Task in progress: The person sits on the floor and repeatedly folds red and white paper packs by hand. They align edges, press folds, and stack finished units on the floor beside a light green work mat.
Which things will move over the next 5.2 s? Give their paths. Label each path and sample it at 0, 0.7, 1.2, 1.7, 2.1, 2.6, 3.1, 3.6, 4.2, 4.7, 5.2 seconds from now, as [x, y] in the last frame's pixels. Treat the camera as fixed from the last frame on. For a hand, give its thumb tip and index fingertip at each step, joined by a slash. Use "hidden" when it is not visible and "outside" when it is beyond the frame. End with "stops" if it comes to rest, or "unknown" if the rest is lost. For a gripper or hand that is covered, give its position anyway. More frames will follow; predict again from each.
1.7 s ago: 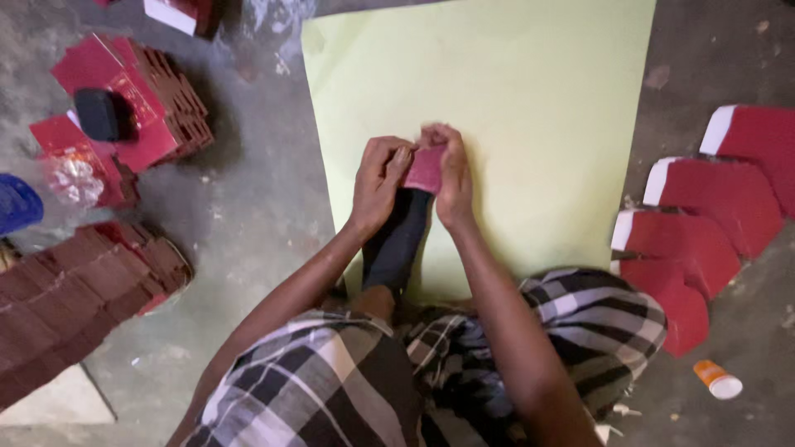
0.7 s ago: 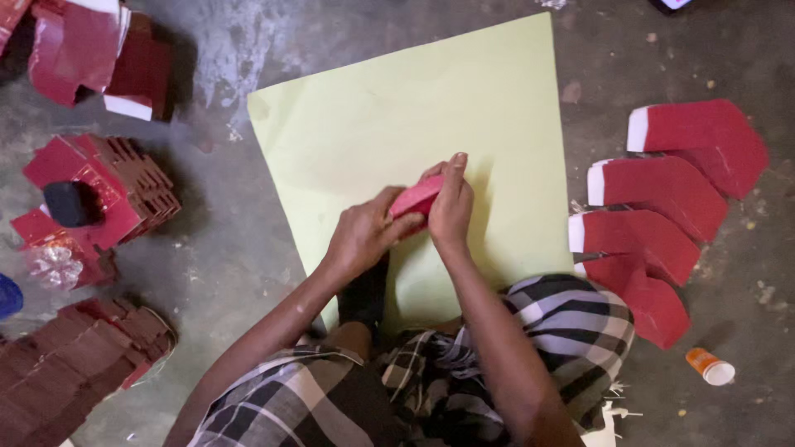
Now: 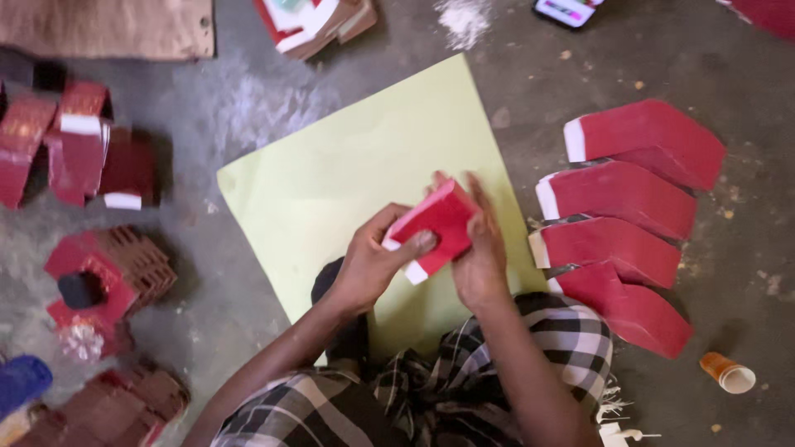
bundle of red paper sleeves: [435, 228] [476, 231] [509, 204] [678, 57] [681, 20] [684, 33] [675, 35] [677, 44] [671, 48] [649, 17] [649, 17]
bundle of red paper sleeves: [646, 139] [646, 139] [646, 139] [646, 139] [646, 139] [646, 139] [646, 139] [646, 139] [646, 139] [657, 99] [648, 102]
left hand: [429, 239]/[428, 224] [436, 245]/[448, 223] [479, 217]/[485, 201] [659, 47]/[636, 57] [658, 14]/outside [645, 39]/[658, 22] [637, 27]/[649, 20] [625, 30]/[635, 23] [625, 37]/[622, 23] [582, 107]/[599, 64] [547, 130]/[582, 29]
right hand: [474, 218]/[464, 168] [484, 240]/[486, 188] [510, 209]/[510, 198] [675, 85]/[676, 76] [678, 23]/[682, 27] [668, 35]/[676, 36] [670, 41]/[702, 51] [692, 56]/[701, 70] [708, 91]/[709, 103] [678, 142]/[672, 144] [584, 139]/[604, 119]

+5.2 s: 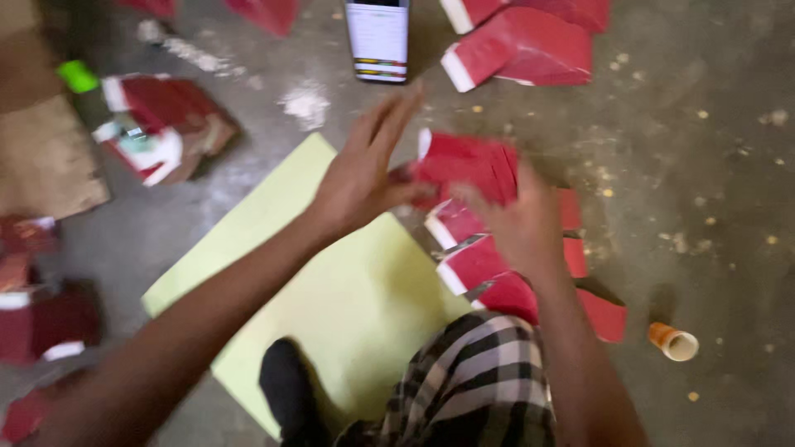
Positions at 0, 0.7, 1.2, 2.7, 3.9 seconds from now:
bundle of red paper sleeves: [467, 169] [296, 325] [296, 317] [290, 302] [299, 314]
left hand: [424, 192]/[413, 103] [253, 365]/[244, 346] [273, 362]/[246, 325] [267, 347]/[246, 309] [251, 324]/[248, 312]
right hand: [456, 193]/[479, 164] [266, 385]/[261, 334] [288, 312]/[306, 270] [285, 362]/[309, 310] [264, 299]/[266, 294]

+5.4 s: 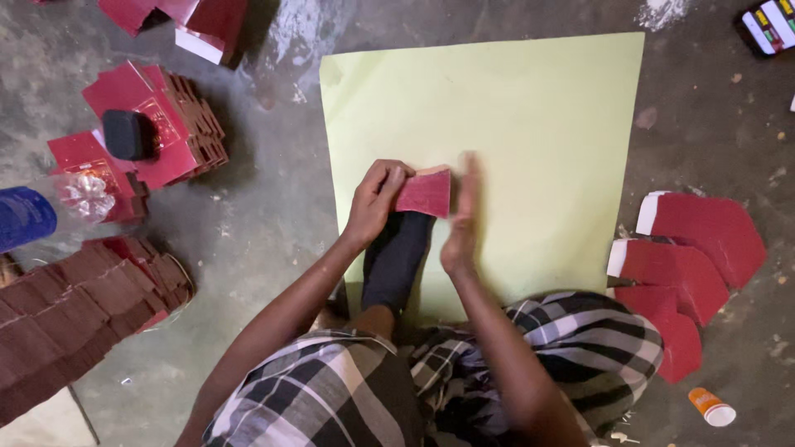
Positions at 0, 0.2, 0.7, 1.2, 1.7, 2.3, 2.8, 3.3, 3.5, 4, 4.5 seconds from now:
bundle of red paper sleeves: [425, 192] [425, 188] [427, 194] [426, 181] [427, 175] [441, 189] [447, 190] [451, 179] [444, 200] [443, 186] [354, 121]
left hand: [399, 170]/[409, 174] [401, 173]/[410, 177] [406, 176]/[410, 174] [424, 201]/[417, 154] [427, 187]/[415, 149] [429, 200]/[431, 171] [420, 173]/[430, 169] [421, 168]/[427, 169] [432, 186]/[426, 172] [437, 207]/[424, 183] [350, 139]/[326, 113]
right hand: [459, 212]/[467, 160] [431, 220]/[471, 167] [461, 172]/[466, 131] [439, 234]/[446, 199] [442, 231]/[445, 204] [435, 237]/[453, 202] [466, 219]/[489, 172] [496, 166]/[467, 148] [508, 183]/[462, 172] [504, 187]/[458, 173] [356, 204]/[379, 156]

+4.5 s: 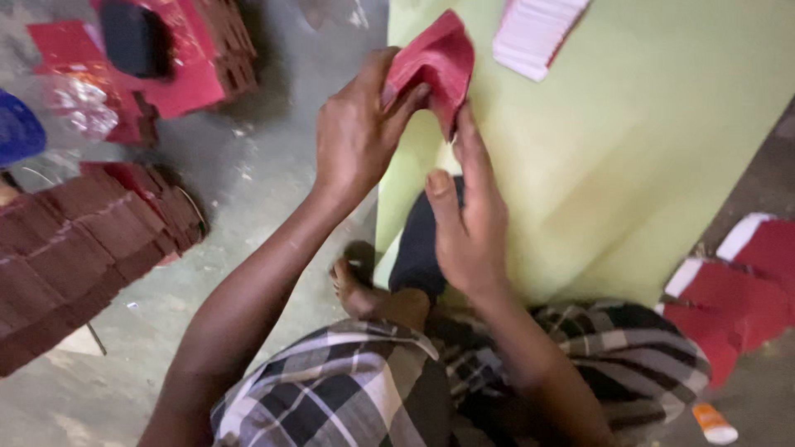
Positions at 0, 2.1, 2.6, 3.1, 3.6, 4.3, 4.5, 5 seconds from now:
bundle of red paper sleeves: [435, 67] hidden hidden hidden hidden hidden outside outside
stack of red and white paper sleeves: [538, 34] [538, 34] [538, 34] [494, 47] [481, 48] [484, 44] [586, 51] [506, 160]
right hand: [437, 175]/[466, 117] [420, 92]/[418, 75] [478, 216]/[478, 202] [470, 207]/[472, 194] [474, 208]/[476, 194] [480, 196]/[482, 185] [512, 189]/[523, 165] [518, 188]/[520, 164]

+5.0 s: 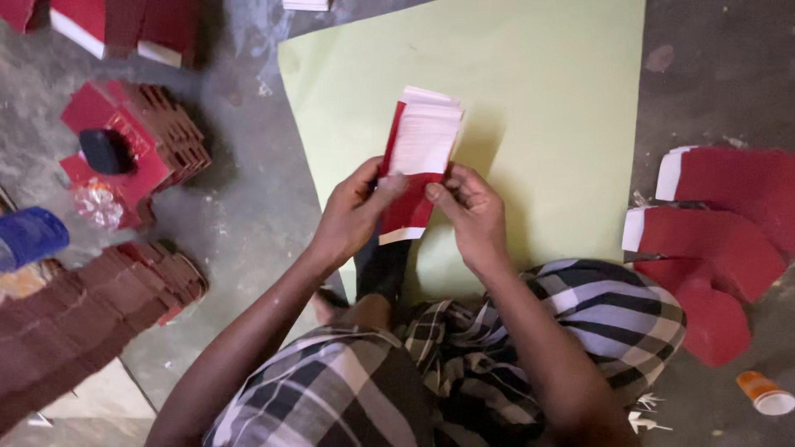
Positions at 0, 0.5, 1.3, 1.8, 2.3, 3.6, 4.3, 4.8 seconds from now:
stack of red and white paper sleeves: [419, 164] [415, 169] [429, 145] [428, 170] [444, 177] [480, 177] [440, 176] [418, 193]
left hand: [398, 175]/[406, 169] [391, 173]/[407, 168] [397, 180]/[398, 156] [414, 182]/[423, 173] [420, 196]/[435, 182] [438, 190]/[448, 170] [413, 171]/[417, 150] [408, 217]/[417, 172]
right hand: [434, 186]/[435, 164] [429, 187]/[430, 165] [414, 192]/[424, 149] [439, 185]/[444, 190] [449, 189]/[456, 187] [460, 190]/[468, 183] [497, 190]/[489, 187] [488, 161]/[486, 158]

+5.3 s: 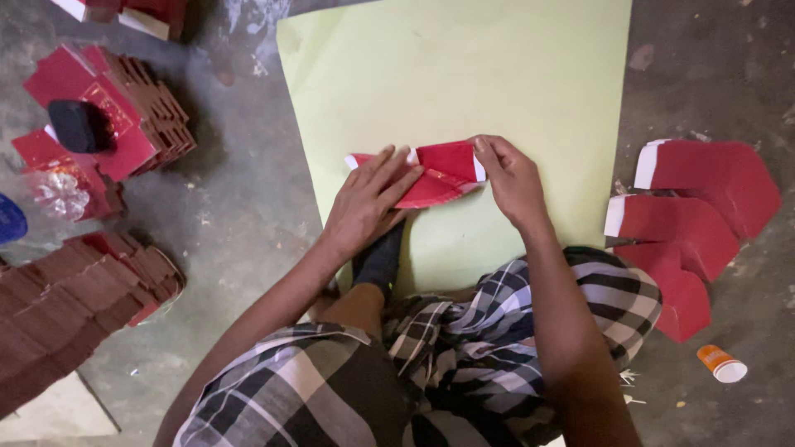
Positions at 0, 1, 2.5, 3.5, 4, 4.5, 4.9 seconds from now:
stack of red and white paper sleeves: [429, 174] [422, 172] [422, 172] [417, 169] [414, 170] [417, 167] [412, 170]
right hand: [474, 152]/[472, 151] [467, 159]/[472, 153] [452, 160]/[455, 147] [451, 154]/[456, 141] [450, 157]/[457, 142] [453, 155]/[458, 144] [443, 155]/[450, 140]

